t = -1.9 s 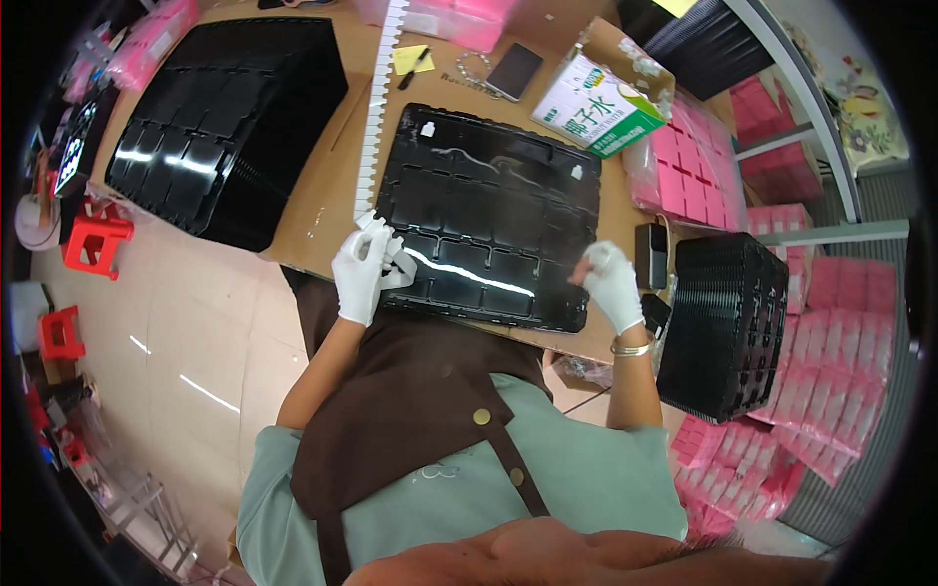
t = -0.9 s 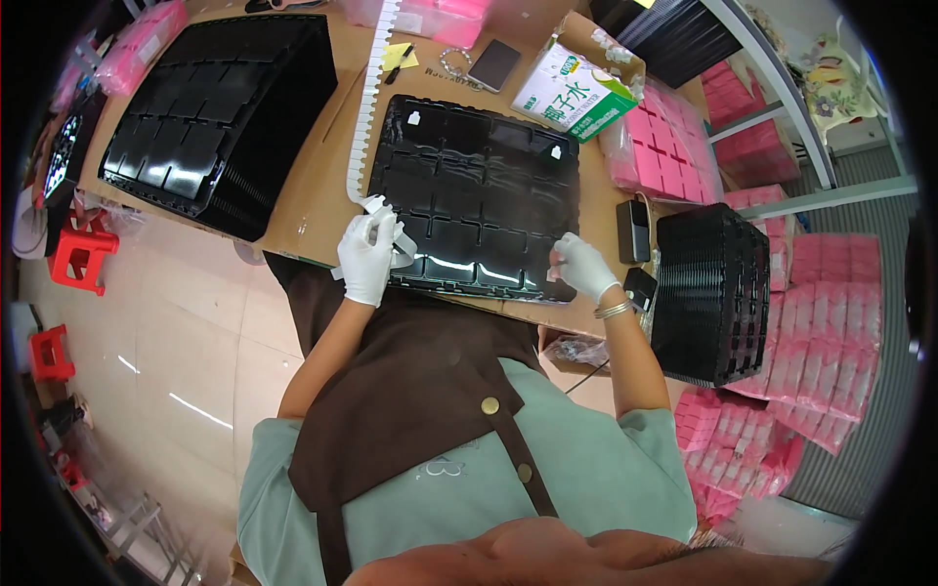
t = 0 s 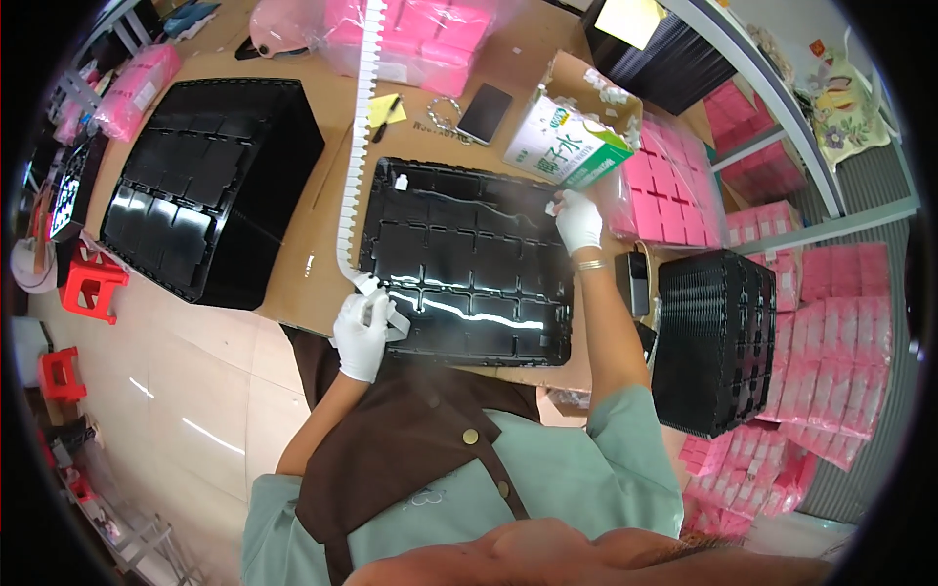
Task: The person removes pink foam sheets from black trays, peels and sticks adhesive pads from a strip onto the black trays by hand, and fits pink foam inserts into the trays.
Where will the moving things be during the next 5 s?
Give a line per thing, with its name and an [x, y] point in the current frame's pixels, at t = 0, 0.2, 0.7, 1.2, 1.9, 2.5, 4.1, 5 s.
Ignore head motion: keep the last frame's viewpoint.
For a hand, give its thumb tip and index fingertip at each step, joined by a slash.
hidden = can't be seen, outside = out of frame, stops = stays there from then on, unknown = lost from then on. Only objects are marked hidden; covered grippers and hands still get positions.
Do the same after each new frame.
white adhesive pad strip: [356, 168] [357, 167] [353, 169] [354, 154] [340, 134] [338, 168] stops
small white adhesive pad: [553, 208] [556, 219] [551, 208] [438, 192] [407, 181] [394, 323] hidden hidden
left hand: [382, 300]/[381, 295] [383, 300]/[382, 295] [386, 302]/[384, 297] [361, 283]/[357, 263] [327, 285]/[330, 275] [381, 275]/[367, 253] [374, 274]/[361, 256] [339, 269]/[334, 256]
right hand: [556, 206]/[559, 206] [557, 211]/[555, 210] [558, 203]/[558, 201] [455, 182]/[448, 181] [418, 171]/[418, 174] [415, 300]/[405, 302] [628, 103]/[623, 96] [723, 195]/[717, 191]

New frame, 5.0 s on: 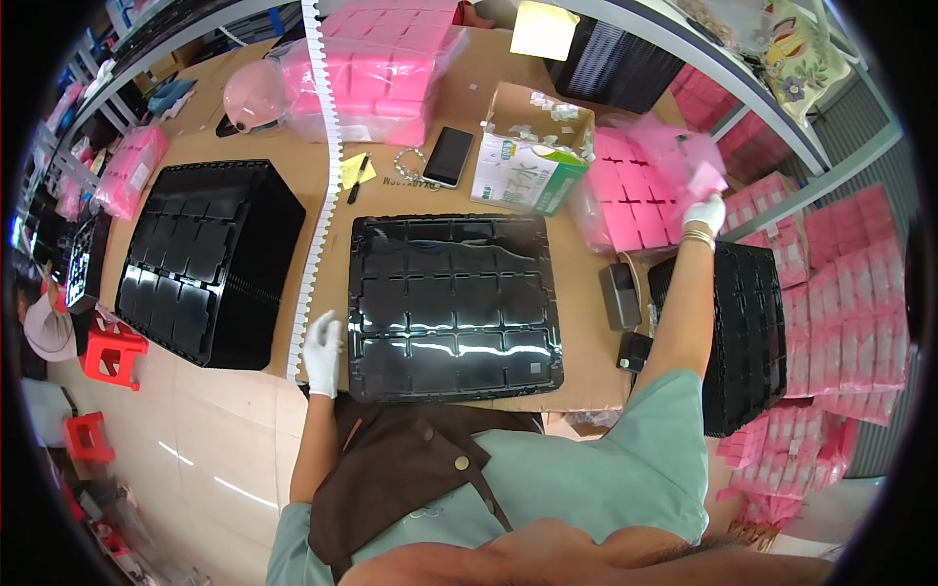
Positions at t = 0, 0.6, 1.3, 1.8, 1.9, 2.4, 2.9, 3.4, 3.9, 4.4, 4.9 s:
pink foam sheet: [674, 161] [453, 314] [452, 283] [455, 301] stops
left hand: [334, 326]/[329, 315] [391, 319]/[400, 319] [374, 285]/[378, 286] [381, 336]/[363, 319] [385, 348]/[358, 320] [352, 344]/[330, 320] [411, 266]/[387, 233] [405, 263]/[388, 237] [372, 404]/[384, 385] [365, 382]/[349, 355] [362, 363]/[347, 354]
right hand: [698, 182]/[691, 179] [456, 336]/[457, 331] [536, 266]/[533, 265] [540, 321]/[542, 310] [540, 322]/[543, 312] [577, 307]/[587, 302] [487, 269]/[517, 232] [491, 269]/[516, 231] [535, 385]/[533, 359] [571, 349]/[582, 339] [558, 354]/[576, 337]

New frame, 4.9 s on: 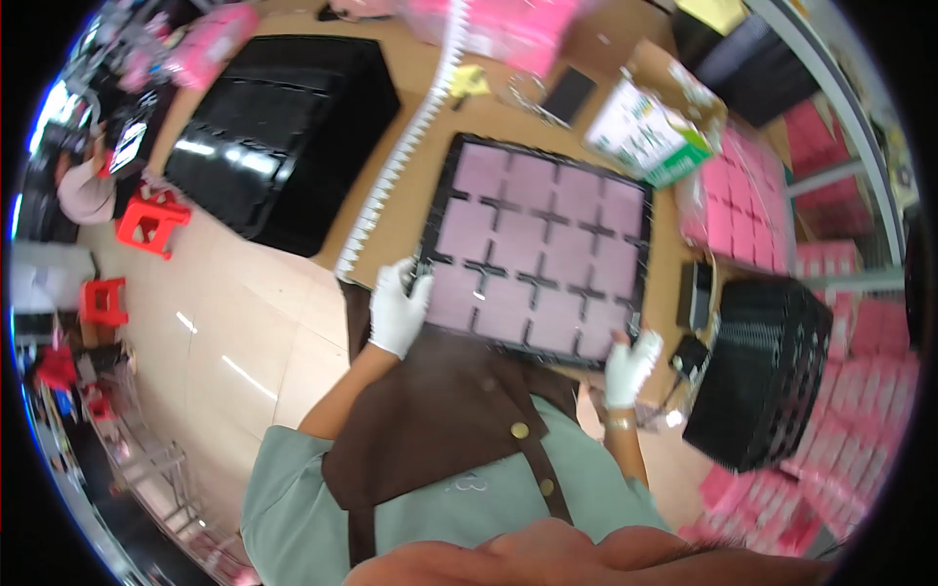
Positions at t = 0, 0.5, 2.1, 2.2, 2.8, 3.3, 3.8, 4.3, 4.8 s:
white adhesive pad strip: [406, 144] [406, 144] [414, 121] [414, 122] [419, 103] [434, 105] [418, 104] [423, 121] [411, 134]
black plastic tray: [539, 246] [140, 124] [242, 140] stops
pink foam sheet: [541, 246] [150, 110] hidden hidden hidden hidden hidden hidden hidden
left hand: [424, 277]/[410, 264] [149, 256]/[132, 244] [378, 296]/[378, 296] [367, 290]/[374, 289] [374, 313]/[379, 298] [394, 292]/[393, 282] [378, 293]/[368, 268] [373, 260]/[398, 263] [395, 252]/[408, 250]
right hand: [619, 334]/[642, 324] [690, 478]/[622, 461] [390, 270]/[391, 275] [390, 271]/[392, 273] [352, 247]/[347, 237] [383, 237]/[384, 236] [400, 246]/[402, 244] [397, 298]/[398, 296] [433, 291]/[434, 285]

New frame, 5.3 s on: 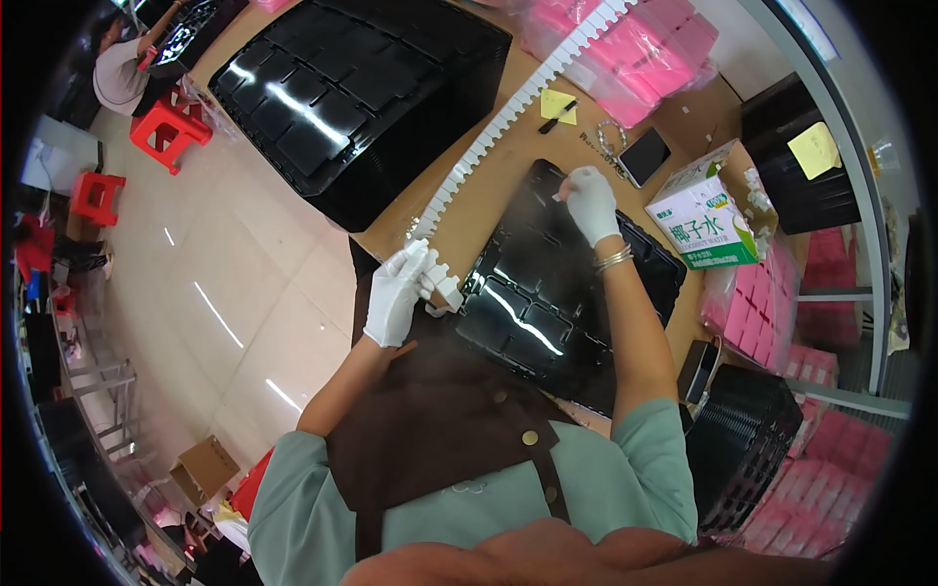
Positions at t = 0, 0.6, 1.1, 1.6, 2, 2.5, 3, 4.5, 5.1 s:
white adhesive pad strip: [488, 136] [490, 143] [493, 130] [501, 134] [495, 139] [503, 122] [526, 132] [464, 188] [505, 155]
small white adhesive pad: hidden hidden hidden hidden hidden hidden hidden [452, 305] [662, 274]
left hand: [419, 247]/[430, 246] [446, 250]/[461, 240] [473, 252]/[482, 259] [461, 251]/[475, 257] [449, 247]/[465, 248] [444, 242]/[461, 237] [396, 232]/[416, 225] [435, 281]/[452, 281] [451, 257]/[462, 254]
right hand: [568, 193]/[569, 192] [568, 194]/[574, 164] [566, 184]/[576, 165] [552, 174]/[566, 159] [458, 254]/[463, 253] [459, 244]/[457, 236] [438, 272]/[434, 261] [463, 313]/[467, 308] [666, 271]/[668, 270]

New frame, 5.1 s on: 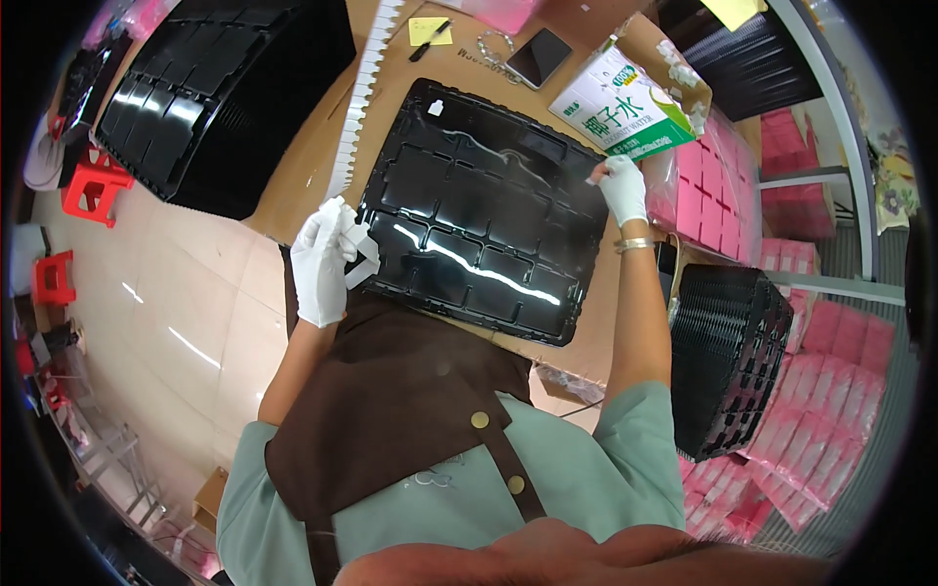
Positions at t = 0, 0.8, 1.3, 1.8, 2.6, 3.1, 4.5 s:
white adhesive pad strip: [362, 91] [356, 112] [365, 127] [357, 127] [365, 120] [369, 109] [354, 89]
small white adhesive pad: [594, 180] [591, 175] [591, 175] [591, 175] [591, 175] [591, 175] [493, 121]
left hand: [330, 211]/[345, 206] [363, 237]/[375, 230] [355, 222]/[367, 215] [363, 230]/[376, 224] [365, 234]/[378, 229] [332, 226]/[341, 223] [324, 220]/[328, 213]
right hand: [598, 176]/[600, 175] [385, 263]/[387, 256] [579, 293]/[582, 289] [562, 309]/[569, 305] [573, 309]/[567, 299] [612, 197]/[606, 191] [513, 118]/[508, 115]

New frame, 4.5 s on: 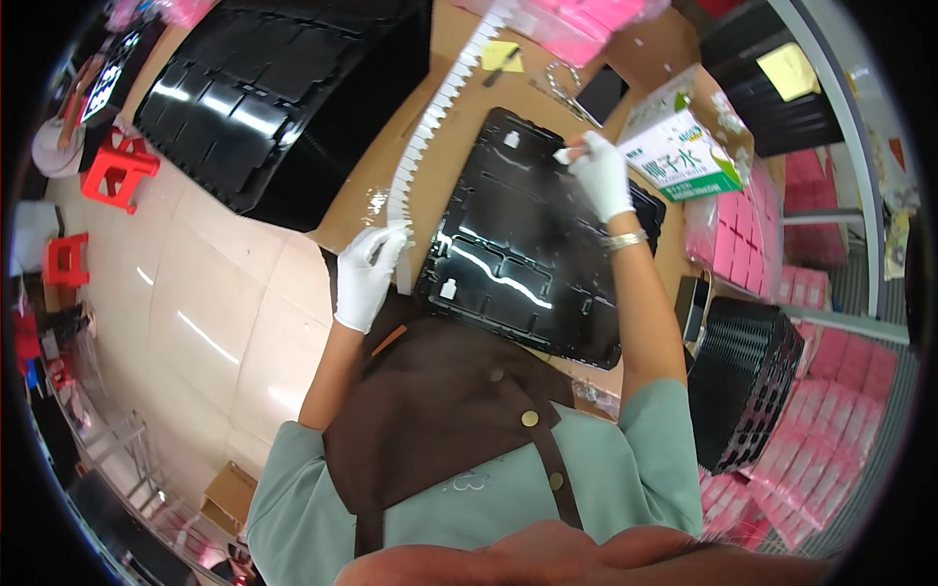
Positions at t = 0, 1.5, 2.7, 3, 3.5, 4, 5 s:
white adhesive pad strip: [437, 110] [411, 167] [509, 86] [504, 111] stops
pink foam sheet: hidden hidden [747, 226] [743, 223] [657, 223] [556, 248] [560, 245]
small white adhesive pad: [563, 155] [465, 296] hidden hidden hidden hidden hidden
left hand: [399, 241]/[403, 233] [398, 279]/[395, 255] [393, 250]/[400, 240] [432, 241]/[440, 229] [500, 211]/[544, 241] [479, 207]/[484, 209] [474, 195]/[468, 169]
right hand: [581, 153]/[575, 149] [477, 290]/[469, 286] [729, 236]/[733, 236] [739, 239]/[739, 241] [603, 254]/[603, 257] [652, 259]/[654, 250] [632, 282]/[637, 277]

